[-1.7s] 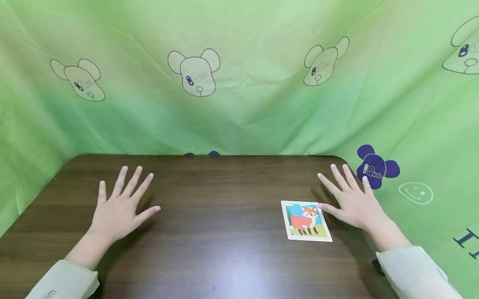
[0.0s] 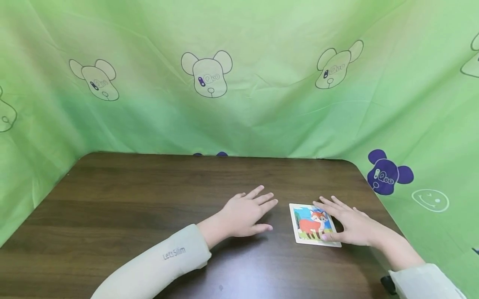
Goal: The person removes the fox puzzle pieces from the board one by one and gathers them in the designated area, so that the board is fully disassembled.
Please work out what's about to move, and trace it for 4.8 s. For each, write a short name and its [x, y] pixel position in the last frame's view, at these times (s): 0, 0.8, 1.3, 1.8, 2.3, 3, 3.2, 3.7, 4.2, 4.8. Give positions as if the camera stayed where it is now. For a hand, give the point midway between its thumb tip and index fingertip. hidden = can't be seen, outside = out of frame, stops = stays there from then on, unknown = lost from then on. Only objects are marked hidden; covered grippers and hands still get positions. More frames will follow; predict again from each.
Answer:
wooden fox puzzle board: [315, 225] [315, 225] [314, 226] [309, 225] [300, 221] [281, 217] [276, 217] [269, 219] [259, 221] [249, 224]
left hand: [288, 214] [306, 220] [307, 222] [302, 221] [293, 218] unknown
right hand: [328, 219] [329, 225] [327, 227] [322, 225] [314, 222] [296, 218] [292, 218] [286, 220] [281, 224] [270, 227]

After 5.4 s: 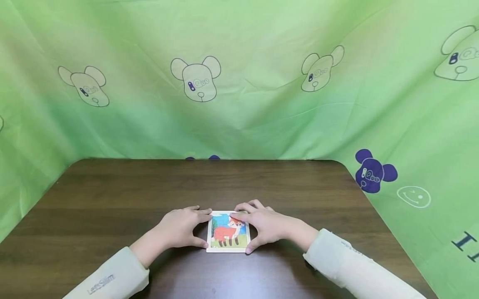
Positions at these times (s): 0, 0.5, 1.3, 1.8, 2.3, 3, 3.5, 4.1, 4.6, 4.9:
blue and green corner puzzle piece: [218, 220] [218, 220] [218, 220] [212, 212] [212, 213] [212, 213] [210, 214] [215, 214] [228, 214] [238, 210]
right hand: [249, 232] [243, 225] [229, 221] [228, 219] [227, 220] [227, 217] [225, 213] [230, 213] [242, 211] [251, 207]

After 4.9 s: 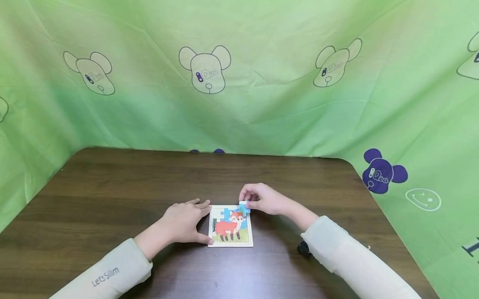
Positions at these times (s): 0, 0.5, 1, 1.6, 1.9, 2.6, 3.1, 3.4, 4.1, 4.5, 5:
blue and green corner puzzle piece: [244, 207] [258, 207] [261, 207] stops
right hand: [256, 204] [270, 203] [272, 203] [276, 198] [267, 200] [241, 213] stops

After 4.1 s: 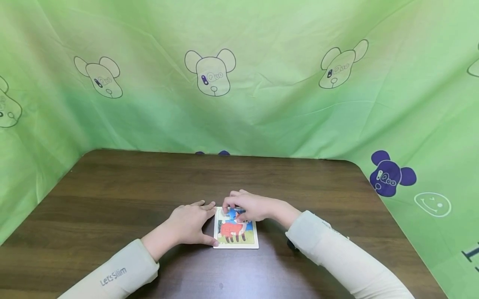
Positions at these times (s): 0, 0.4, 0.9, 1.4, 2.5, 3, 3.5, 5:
blue edge puzzle piece with fox ear: [234, 214] [234, 214] [234, 214] [236, 213] [256, 211] [272, 207] [283, 209] [284, 215]
right hand: [244, 218] [244, 218] [244, 216] [248, 212] [269, 209] [285, 206] [296, 208] [274, 209]

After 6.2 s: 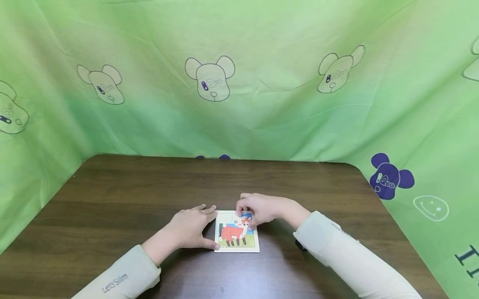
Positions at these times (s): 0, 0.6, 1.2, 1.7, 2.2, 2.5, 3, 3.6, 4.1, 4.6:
corner puzzle piece with orange fox head: [246, 218] [248, 219] [247, 219] [249, 217] [258, 215] [266, 214] [278, 215] [294, 213] [307, 212] [308, 214]
right hand: [258, 224] [258, 223] [257, 223] [259, 220] [268, 219] [276, 218] [288, 218] [303, 214] [315, 214] [316, 216]

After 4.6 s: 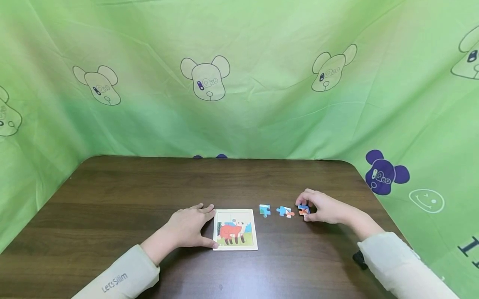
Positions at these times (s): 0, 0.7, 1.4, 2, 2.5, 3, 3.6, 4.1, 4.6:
right hand: [312, 213] [303, 209] [258, 217] [241, 224] [241, 227] [241, 226] [240, 226] [238, 226] [244, 225]

